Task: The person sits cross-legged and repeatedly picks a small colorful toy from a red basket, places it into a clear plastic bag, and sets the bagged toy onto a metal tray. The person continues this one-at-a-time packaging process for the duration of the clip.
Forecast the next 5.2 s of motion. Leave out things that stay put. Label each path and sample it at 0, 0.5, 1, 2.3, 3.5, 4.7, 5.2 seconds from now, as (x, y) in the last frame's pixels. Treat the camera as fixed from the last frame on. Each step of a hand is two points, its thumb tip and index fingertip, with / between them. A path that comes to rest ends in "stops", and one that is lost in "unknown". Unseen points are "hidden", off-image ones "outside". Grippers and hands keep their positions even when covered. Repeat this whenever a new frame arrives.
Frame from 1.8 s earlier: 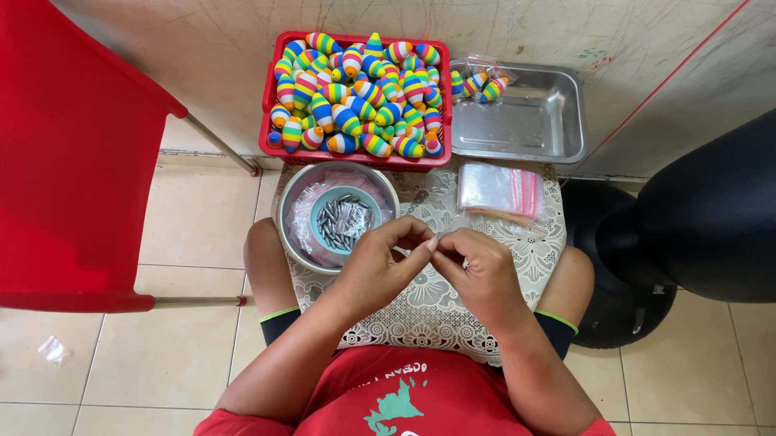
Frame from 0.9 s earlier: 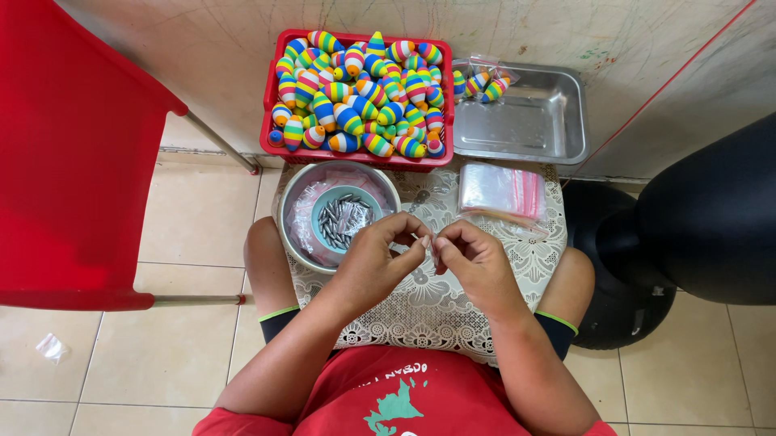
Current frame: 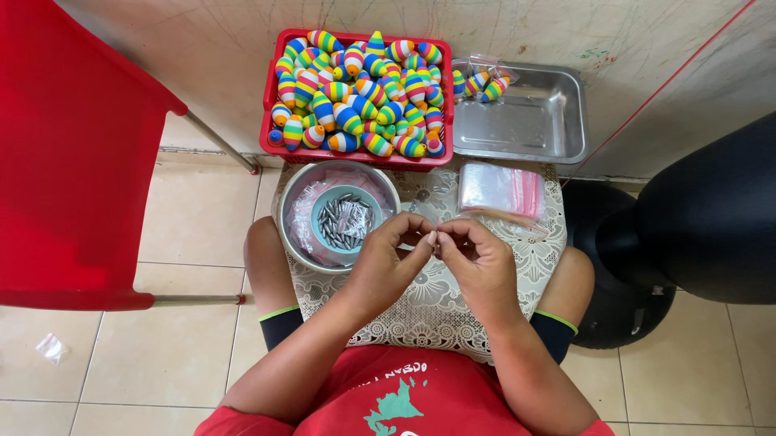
left hand: (433, 236)/(434, 233) (420, 234)/(419, 233) (422, 238)/(420, 236) (438, 252)/(423, 193) (446, 253)/(449, 217) (436, 244)/(433, 211) (440, 242)/(438, 219)

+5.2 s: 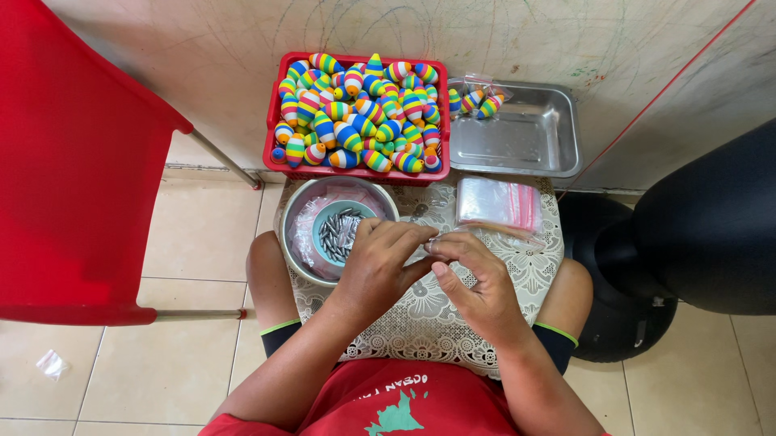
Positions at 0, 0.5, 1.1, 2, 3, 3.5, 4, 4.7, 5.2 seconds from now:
small clear zip bag: (429, 245) (429, 244) (418, 240) (398, 236) (402, 238) (401, 236) (403, 220) (417, 236) (422, 234)
rainbow-striped oval toy: (348, 136) (348, 136) (348, 136) (348, 136) (347, 131) (367, 102) (450, 144) (445, 221) (440, 225)
left hand: (439, 255)/(437, 233) (435, 252)/(437, 231) (431, 250)/(430, 223) (418, 249)/(409, 221) (422, 250)/(416, 222) (421, 249)/(415, 220) (425, 231)/(409, 189) (442, 244)/(434, 196) (439, 242)/(437, 200)
right hand: (436, 263)/(424, 248) (437, 263)/(426, 245) (433, 250)/(423, 246) (368, 108)/(362, 89) (355, 145)/(333, 130) (374, 118)/(363, 83) (458, 158)/(461, 128) (459, 235)/(472, 211) (429, 244)/(462, 215)

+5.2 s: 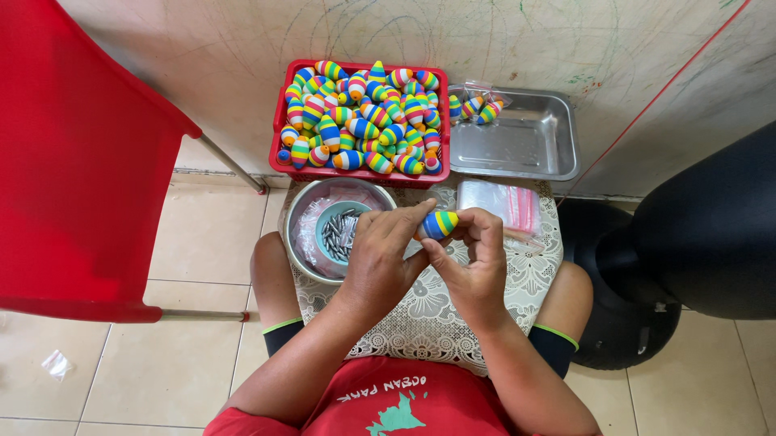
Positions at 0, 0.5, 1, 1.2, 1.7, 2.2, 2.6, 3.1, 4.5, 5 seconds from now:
small clear zip bag: (421, 233) (426, 233) (419, 229) (419, 228) (418, 225) (424, 237) (426, 243) (424, 242) (425, 247) (428, 253)
rainbow-striped oval toy: (439, 224) (425, 236) (412, 231) (411, 230) (408, 224) (424, 243) (424, 248) (419, 246) (422, 251) (426, 260)
left hand: (438, 241)/(435, 200) (441, 242)/(440, 205) (429, 249)/(408, 199) (428, 248)/(409, 200) (428, 244)/(418, 205) (425, 236)/(417, 202) (429, 233)/(429, 233) (436, 248)/(433, 238) stops
right hand: (427, 243)/(460, 214) (432, 238)/(440, 231) (445, 235)/(441, 239) (442, 239)/(439, 233) (442, 238)/(431, 240) (441, 244)/(441, 243) (436, 245)/(441, 249) stops

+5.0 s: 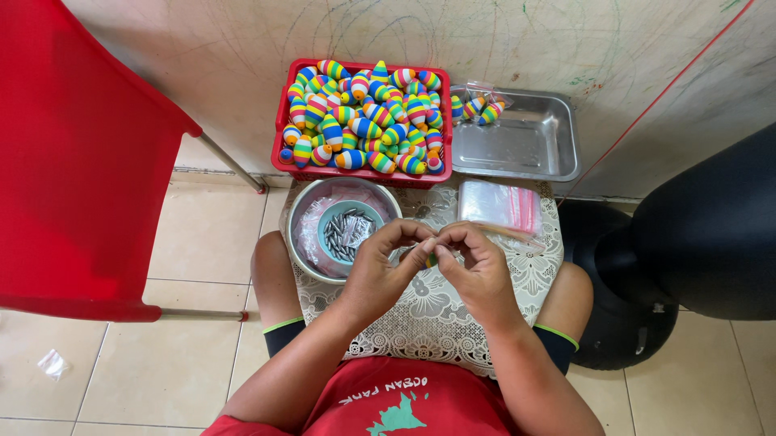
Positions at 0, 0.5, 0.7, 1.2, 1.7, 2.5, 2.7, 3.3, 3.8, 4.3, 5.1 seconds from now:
small clear zip bag: (429, 252) (427, 248) (427, 248) (427, 253) (422, 244) (416, 239) (415, 240) (420, 246) (425, 242) (531, 157) (514, 111)
rainbow-striped oval toy: (428, 259) (420, 254) (420, 255) (426, 258) (421, 249) (412, 245) (410, 246) (416, 249) (423, 244) (526, 159) (510, 114)
left hand: (435, 241)/(432, 241) (434, 241)/(429, 243) (433, 240)/(429, 244) (428, 238)/(426, 244) (421, 227)/(422, 236) (408, 222)/(409, 227) (407, 221)/(408, 228) (405, 231)/(406, 236) (415, 242)/(409, 224) (398, 227)/(397, 214) (403, 231)/(408, 231)
right hand: (435, 247)/(436, 247) (435, 249)/(438, 251) (435, 249)/(438, 251) (433, 248)/(435, 250) (436, 245)/(435, 252) (430, 251)/(430, 266) (431, 250)/(428, 267) (425, 261)/(429, 241) (442, 242)/(437, 239) (551, 154)/(545, 149) (527, 103)/(520, 102)

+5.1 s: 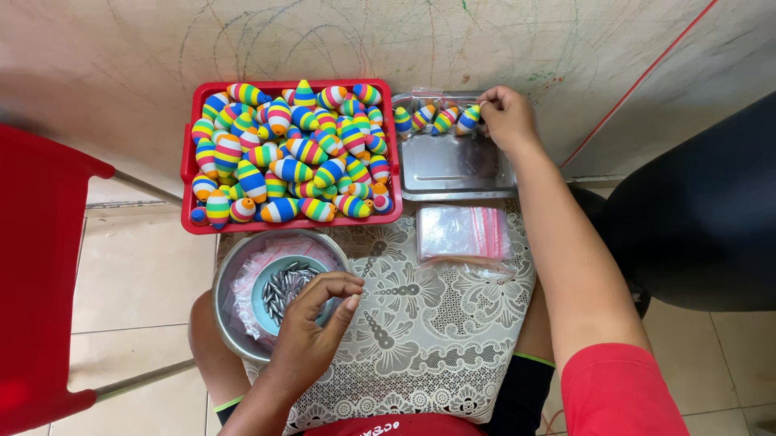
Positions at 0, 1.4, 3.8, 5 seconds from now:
small clear zip bag: (286, 314) (286, 314) (286, 314) (367, 261)
left hand: (354, 298)/(361, 295) (358, 302)/(361, 297) outside (346, 264)/(356, 253)
right hand: (486, 105)/(478, 105) (446, 134)/(458, 134) (339, 291)/(347, 269) (386, 281)/(385, 278)

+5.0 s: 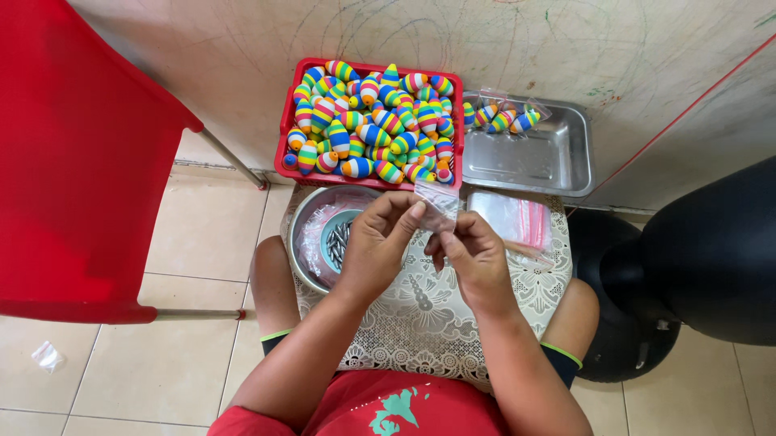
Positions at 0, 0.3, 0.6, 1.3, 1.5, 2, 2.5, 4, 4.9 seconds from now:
small clear zip bag: (436, 207) (446, 217) (428, 244) (425, 264) (430, 253) (423, 256) (426, 253) (435, 242) (432, 249)
left hand: (419, 207)/(427, 200) (431, 222)/(438, 220) (419, 253)/(427, 236) (415, 266)/(417, 241) (420, 263)/(420, 244) (411, 263)/(415, 252) (411, 261)/(411, 259) (436, 254)/(440, 235) (441, 271)/(443, 230)
right hand: (444, 235)/(443, 232) (474, 216)/(455, 210) (443, 254)/(438, 247) (448, 259)/(444, 258) (461, 244)/(452, 249) (456, 244)/(450, 273) (459, 228)/(457, 264) (471, 251)/(465, 232) (444, 260)/(436, 259)

